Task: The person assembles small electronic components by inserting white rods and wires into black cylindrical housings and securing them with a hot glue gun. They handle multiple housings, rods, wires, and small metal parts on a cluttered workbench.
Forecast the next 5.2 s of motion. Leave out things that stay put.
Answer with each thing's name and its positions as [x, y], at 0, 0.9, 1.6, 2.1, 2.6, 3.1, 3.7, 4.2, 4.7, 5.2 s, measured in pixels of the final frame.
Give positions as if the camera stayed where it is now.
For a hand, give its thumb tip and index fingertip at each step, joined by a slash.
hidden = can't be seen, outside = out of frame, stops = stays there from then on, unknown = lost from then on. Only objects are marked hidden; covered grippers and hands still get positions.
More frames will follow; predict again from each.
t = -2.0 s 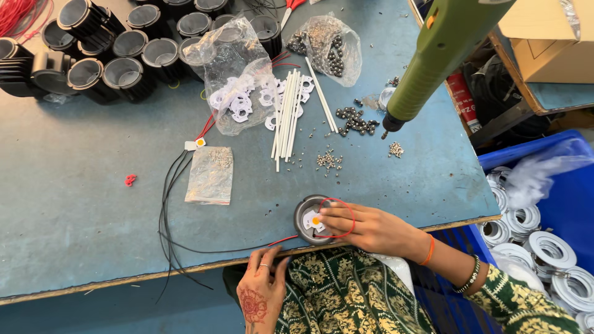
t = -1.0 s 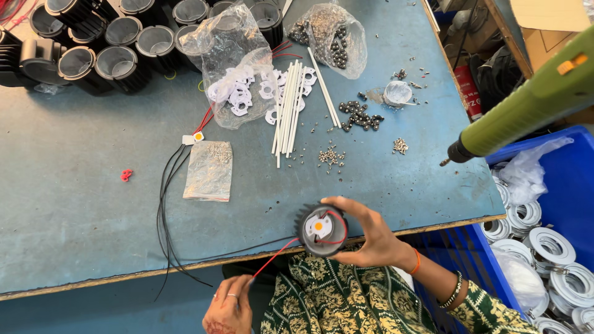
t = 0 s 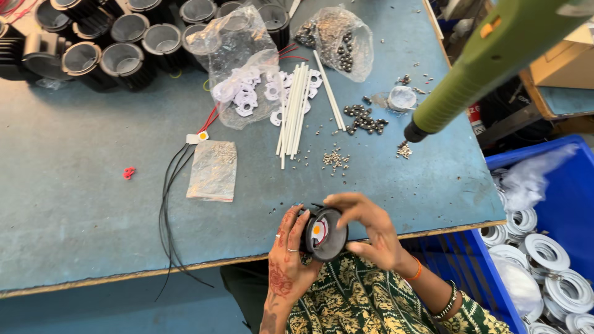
black finned cylindrical lamp housing: [324, 233] [317, 220] [311, 224] [312, 223] [313, 225] [328, 187] [335, 210] [346, 212] [335, 205] [339, 206]
red and black wire pair: [265, 263] [246, 222] [234, 223] [235, 222] [234, 221] [304, 212] [275, 224] [265, 195] [386, 179] [389, 186]
left hand: [325, 251]/[305, 208] [323, 241]/[299, 201] [314, 251]/[312, 216] [316, 251]/[312, 215] [317, 250]/[302, 198] [299, 225]/[298, 212] [330, 205]/[337, 196] [337, 208]/[345, 193] [342, 225]/[319, 177] [274, 131]/[266, 130]
right hand: [347, 248]/[339, 228] [323, 212]/[326, 188] [322, 215]/[331, 204] [326, 239]/[325, 229] [326, 248]/[323, 233] [344, 203]/[338, 192] [352, 219]/[365, 188] [353, 209]/[354, 202] [384, 185]/[374, 181] [400, 180]/[388, 172]

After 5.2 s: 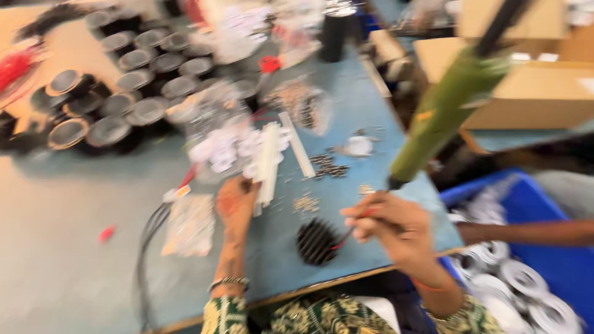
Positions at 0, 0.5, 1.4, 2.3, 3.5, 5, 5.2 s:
red and black wire pair: [355, 225] [327, 204] [274, 249] [282, 237] hidden [345, 215] [346, 225]
thin white sleeve tube: hidden [220, 152] [130, 193] [179, 186] [355, 176] hidden hidden
left hand: [256, 185]/[248, 184] [234, 177]/[235, 176] [148, 205]/[157, 197] [212, 214]/[217, 206] [331, 242]/[331, 226] [334, 232]/[335, 219] [329, 239]/[334, 226]
right hand: [362, 220]/[352, 213] [334, 228]/[328, 210] [297, 258]/[290, 255] [286, 240]/[282, 234] [341, 250]/[331, 216] [331, 254]/[331, 247] [334, 251]/[338, 246]

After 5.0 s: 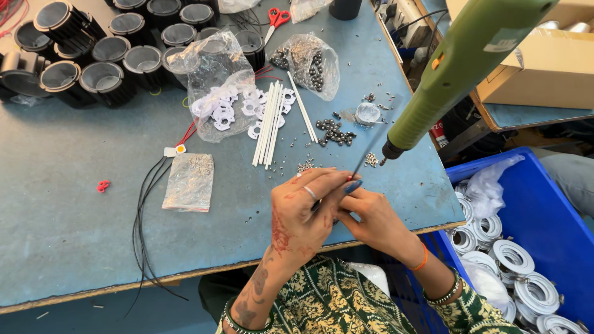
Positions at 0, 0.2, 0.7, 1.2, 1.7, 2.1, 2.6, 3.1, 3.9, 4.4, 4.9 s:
black finned cylindrical lamp housing: [321, 215] [321, 215] [321, 215] [321, 215] [317, 212] [319, 212] [265, 213] [267, 210] [261, 211] [306, 232] [316, 224]
red and black wire pair: [358, 170] [359, 178] [354, 169] [326, 126] [282, 127] [271, 142] [312, 112] [309, 117] [308, 119] [309, 131] [310, 141]
thin white sleeve tube: hidden hidden hidden [331, 177] [307, 173] [303, 180] [282, 146] [281, 148] [277, 149] [290, 187] [318, 189]
left hand: [346, 186]/[348, 173] [341, 192]/[347, 179] [337, 182]/[342, 171] [321, 200]/[292, 167] [333, 231]/[326, 208] [341, 226]/[328, 201] [235, 233]/[244, 198] [243, 231]/[255, 209] [234, 231]/[247, 209] [321, 264]/[296, 218] [328, 253]/[326, 220]
right hand: [337, 215]/[337, 208] [340, 212]/[344, 207] [338, 221]/[334, 211] [331, 210]/[327, 206] [316, 203]/[312, 192] [312, 186]/[305, 179] [296, 221]/[295, 186] [283, 202]/[291, 185] [263, 226]/[269, 171] [320, 253]/[302, 206] [320, 147]/[313, 142]

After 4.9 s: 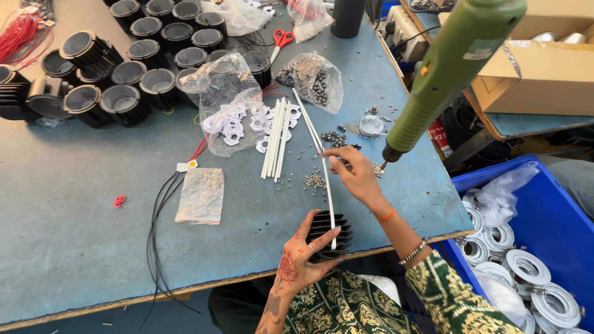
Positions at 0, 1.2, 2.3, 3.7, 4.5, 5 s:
black finned cylindrical lamp housing: [329, 234] [325, 235] [272, 230] [277, 222] [276, 221] [274, 217]
red and black wire pair: [321, 154] [313, 143] [307, 116] [309, 118] [302, 115] [310, 126]
thin white sleeve tube: [329, 200] [326, 199] [270, 172] [272, 170] [269, 169] [281, 160]
left hand: [341, 263]/[339, 230] [337, 263]/[335, 229] [254, 262]/[244, 212] [259, 254]/[246, 208] [258, 255]/[257, 216] [253, 245]/[259, 211]
right hand: [331, 160]/[325, 155] [308, 144]/[317, 139] [291, 220]/[291, 196] [290, 228]/[291, 197] [293, 214]/[292, 192] [294, 207]/[299, 190]

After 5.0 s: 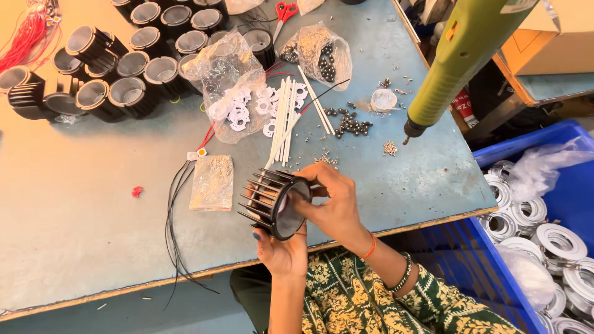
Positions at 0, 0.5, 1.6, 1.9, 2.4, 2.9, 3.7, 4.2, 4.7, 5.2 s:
black finned cylindrical lamp housing: [277, 204] [281, 202] [335, 200] [341, 200] [341, 199] [343, 200] [342, 201] [340, 200] [342, 201] [345, 201]
red and black wire pair: [307, 107] [316, 109] [290, 123] [297, 123] [298, 122] [299, 122] [300, 122] [298, 121] [305, 123] [313, 123]
thin white sleeve tube: [279, 146] [290, 141] [320, 167] [327, 168] [327, 168] [330, 168] [330, 163] [328, 162] [332, 166] [336, 165]
small black clip with screw: hidden hidden [365, 172] [363, 191] [361, 186] [370, 191] [351, 205] [351, 203] [355, 208] [354, 209]
left hand: [256, 234]/[262, 198] [259, 230]/[261, 196] [351, 225]/[342, 192] [356, 225]/[348, 192] [356, 225]/[348, 192] [358, 226]/[351, 192] [360, 226]/[352, 191] [354, 223]/[348, 193] [346, 212]/[347, 206] [341, 215]/[349, 207]
right hand: [294, 194]/[297, 176] [292, 209]/[295, 175] [372, 172]/[369, 168] [372, 192]/[370, 188] [370, 195]/[365, 187] [374, 196]/[370, 188] [365, 206]/[352, 202] [366, 207]/[352, 205] [359, 209]/[366, 191] [381, 198]/[383, 196]

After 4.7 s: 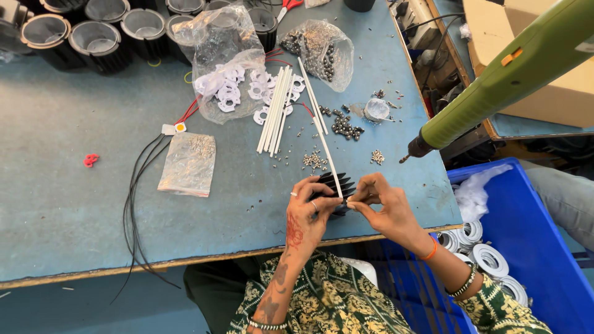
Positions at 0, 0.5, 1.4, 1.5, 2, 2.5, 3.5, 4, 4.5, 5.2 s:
black finned cylindrical lamp housing: [333, 194] [336, 194] [335, 190] [335, 190] [335, 190] [333, 190] [331, 192] [335, 195] [338, 201] [295, 203]
red and black wire pair: [308, 109] [316, 112] [315, 109] [315, 110] [316, 110] [313, 109] [311, 111] [311, 111] [313, 118] [404, 102]
thin white sleeve tube: [329, 158] [332, 157] [330, 156] [331, 156] [332, 156] [331, 155] [331, 157] [333, 160] [333, 163] [343, 135]
green electric screwdriver: [510, 74] [510, 74] [516, 124] [500, 139] [455, 143] [442, 149] [459, 155] [465, 165] [459, 156] [553, 72]
left hand: [335, 206]/[339, 200] [330, 208]/[340, 201] [331, 202]/[337, 200] [332, 202]/[336, 200] [337, 201]/[334, 202] [334, 201]/[336, 199] [345, 217]/[335, 183] [349, 220]/[325, 178] [350, 220]/[328, 176] [249, 212]/[288, 177]
right hand: [349, 204]/[359, 187] [376, 195]/[381, 193] [523, 168]/[447, 136] [509, 181]/[431, 150] [474, 178]/[409, 148] [456, 182]/[393, 157] [481, 192]/[406, 162] [495, 196]/[409, 168] [489, 191]/[407, 156] [367, 208]/[379, 178]

